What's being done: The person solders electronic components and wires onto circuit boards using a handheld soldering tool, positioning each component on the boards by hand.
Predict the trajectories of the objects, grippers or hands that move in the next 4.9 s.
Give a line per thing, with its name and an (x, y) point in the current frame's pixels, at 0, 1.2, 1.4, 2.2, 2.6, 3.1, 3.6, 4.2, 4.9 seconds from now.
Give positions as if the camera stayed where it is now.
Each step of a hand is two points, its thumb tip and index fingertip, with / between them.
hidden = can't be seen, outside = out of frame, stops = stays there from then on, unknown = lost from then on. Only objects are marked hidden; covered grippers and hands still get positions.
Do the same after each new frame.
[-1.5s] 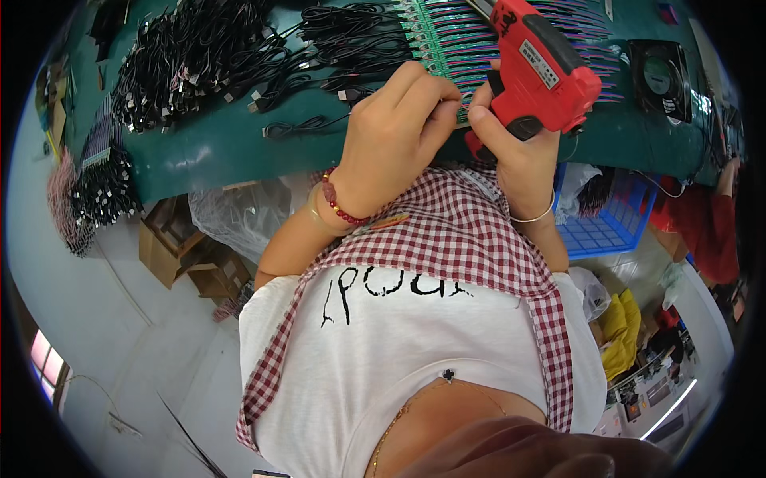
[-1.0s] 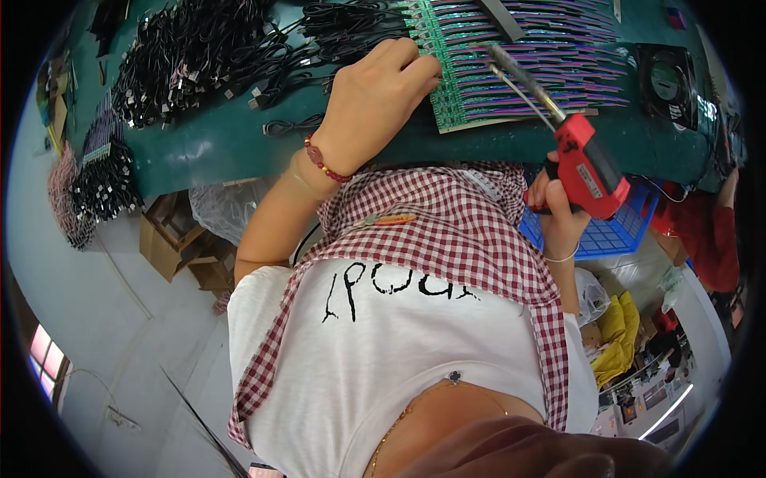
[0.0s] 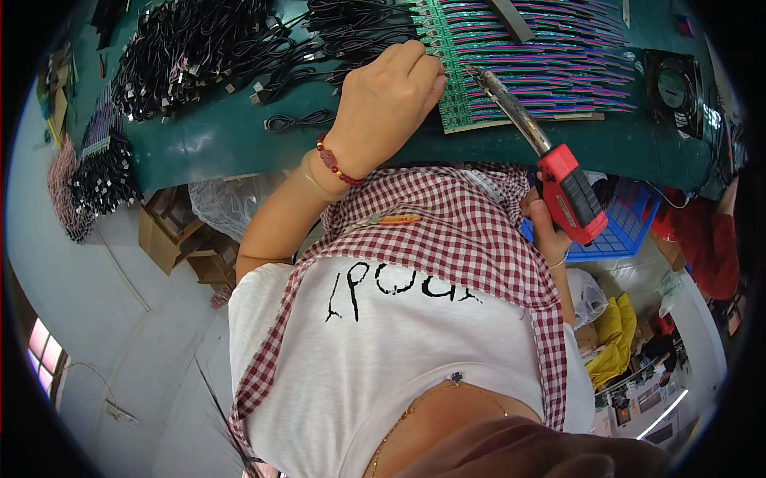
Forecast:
red soldering gun: (563, 182) (567, 186) (578, 180) (570, 96) (553, 79) (558, 86) (561, 83) (562, 84) (603, 126)
coiled black USB cable: (299, 121) (299, 121) (299, 121) (352, 103) (359, 102) (361, 103) (360, 103) (363, 102) (341, 94)
left hand: (434, 77)/(435, 73) (438, 81)/(437, 75) (433, 92)/(435, 74) (441, 108)/(436, 103) (454, 117)/(450, 115) (464, 114)/(451, 115) (463, 119)/(461, 115) (459, 120)/(457, 117) (442, 88)/(440, 83)
right hand: (526, 205)/(533, 186) (533, 204)/(545, 175) (543, 197)/(552, 167) (506, 127)/(530, 80) (486, 116)/(511, 68) (493, 120)/(498, 105) (500, 124)/(514, 92) (502, 120)/(509, 103) (565, 142)/(572, 107)

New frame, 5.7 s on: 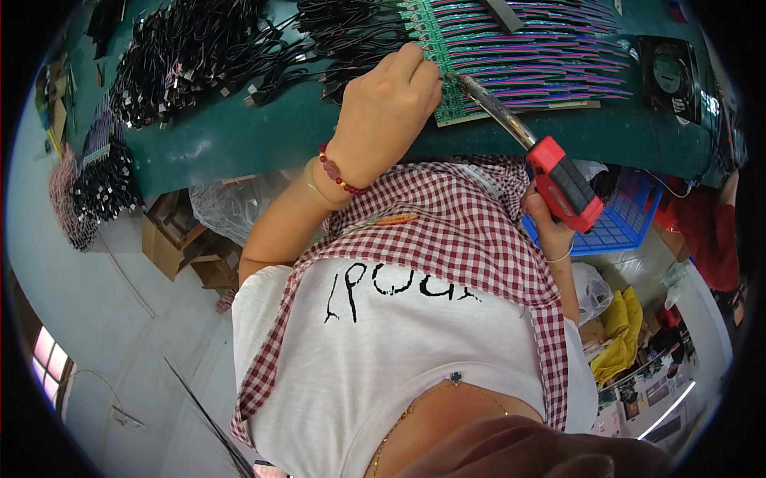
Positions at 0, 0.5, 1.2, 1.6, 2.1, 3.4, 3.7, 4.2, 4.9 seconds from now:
red soldering gun: (554, 173) (556, 176) (565, 179) (559, 181) (561, 183) (561, 183) (572, 180) (603, 164) (554, 60)
coiled black USB cable: (336, 91) (336, 90) (337, 90) (339, 90) (340, 93) (341, 93) (341, 94) (362, 88) (362, 88)
coiled black USB cable: hidden hidden (275, 85) (275, 85) (275, 85) (275, 85) (275, 85) (283, 64) (342, 113)
left hand: (430, 79)/(429, 79) (432, 80)/(431, 77) (425, 83)/(424, 79) (432, 81)/(427, 79) (436, 84)/(431, 82) (432, 86)/(429, 83) (433, 88)/(431, 84) (296, 71)/(290, 56) (440, 107)/(428, 121)
right hand: (528, 195)/(532, 185) (525, 200)/(533, 180) (534, 201)/(544, 174) (530, 202)/(534, 188) (530, 203)/(539, 177) (527, 206)/(537, 180) (540, 199)/(548, 170) (573, 181)/(569, 151) (487, 96)/(511, 47)

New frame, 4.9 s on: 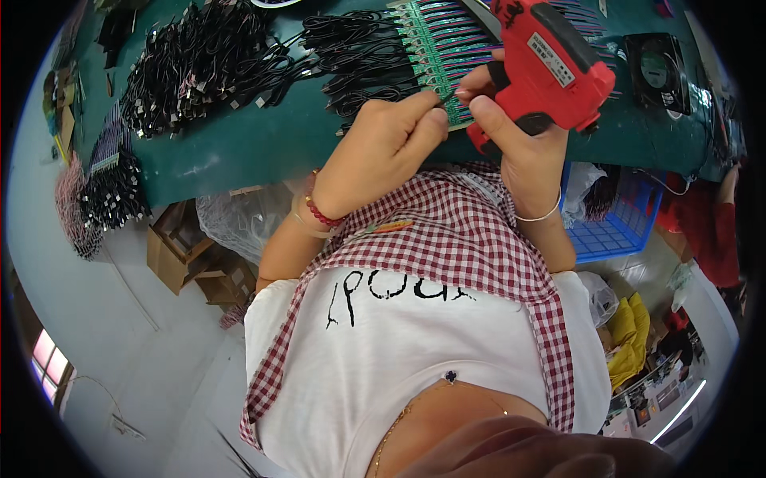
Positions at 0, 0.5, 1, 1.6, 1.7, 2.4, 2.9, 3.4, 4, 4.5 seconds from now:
red soldering gun: (541, 66) (543, 72) (546, 86) (537, 84) (534, 83) (533, 89) (532, 99) (569, 178) (550, 192) (566, 192)
left hand: (439, 115)/(428, 130) (456, 122)/(454, 112) (460, 141)/(452, 132) (447, 132)/(445, 125) (448, 132)/(445, 126) (461, 126)/(455, 121) (453, 120)/(449, 116) (431, 102)/(427, 99) stops
right hand: (482, 103)/(502, 57) (484, 114)/(489, 96) (480, 130)/(496, 80) (477, 136)/(490, 84) (476, 133)/(490, 84) (479, 127)/(484, 116) (480, 135)/(486, 121) (542, 201)/(543, 171) (522, 215)/(527, 192) (537, 216)/(540, 182)

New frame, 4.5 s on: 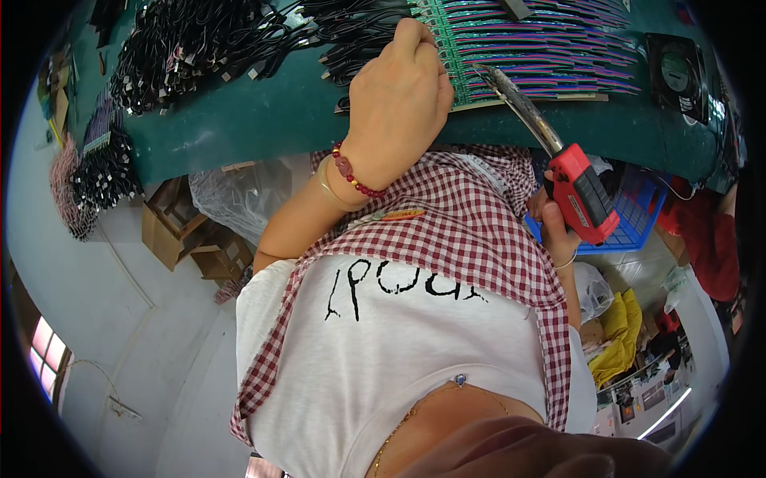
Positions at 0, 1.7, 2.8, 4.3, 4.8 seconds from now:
red soldering gun: (576, 183) (563, 192) (622, 131) (570, 72) (560, 68)
coiled black USB cable: (342, 105) hidden (391, 82) hidden hidden
coiled black USB cable: hidden hidden (261, 41) (343, 95) (336, 96)
left hand: (439, 76)/(434, 72) (450, 74)/(442, 67) (361, 44)/(368, 27) (455, 114)/(459, 105) (445, 99)/(448, 95)
right hand: (543, 205)/(549, 170) (530, 211)/(534, 196) (585, 150)/(576, 111) (493, 108)/(510, 73) (496, 101)/(504, 84)

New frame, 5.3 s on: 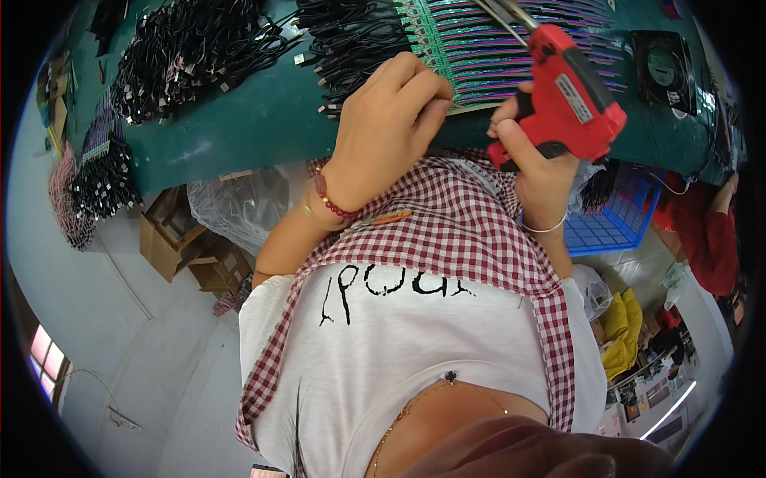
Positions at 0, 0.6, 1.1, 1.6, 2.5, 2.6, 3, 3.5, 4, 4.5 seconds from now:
red soldering gun: (565, 93) (569, 184) (552, 192) (559, 194) (562, 194) (564, 194) (561, 195) (555, 198) (560, 201) (587, 186)
right hand: (502, 124)/(522, 86) (535, 204)/(543, 180) (520, 211)/(525, 201) (526, 213)/(532, 199) (527, 211)/(533, 197) (530, 211)/(537, 197) (529, 211)/(535, 198) (521, 216)/(527, 205) (528, 216)/(533, 205) (550, 198)/(558, 170)

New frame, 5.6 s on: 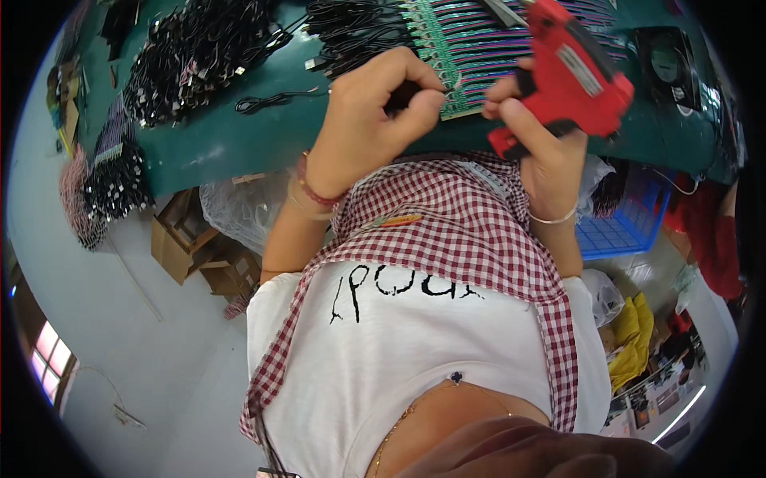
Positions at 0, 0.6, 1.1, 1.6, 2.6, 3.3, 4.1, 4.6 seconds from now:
red soldering gun: (565, 74) (553, 76) (554, 77) (596, 151) (559, 204) (565, 205) (570, 207) (563, 206)
coiled black USB cable: (405, 98) (434, 118) (452, 121) (342, 113) stops
left hand: (426, 95)/(425, 89) (461, 114)/(461, 108) (460, 112)/(463, 103) (446, 108)/(445, 99) (443, 107)/(447, 98) unknown
right hand: (521, 101)/(533, 65) (493, 102)/(497, 84) (488, 114)/(492, 100) (553, 169)/(561, 139) (528, 223)/(536, 210) (534, 223)/(539, 212) (539, 225)/(546, 205) (533, 226)/(536, 210)

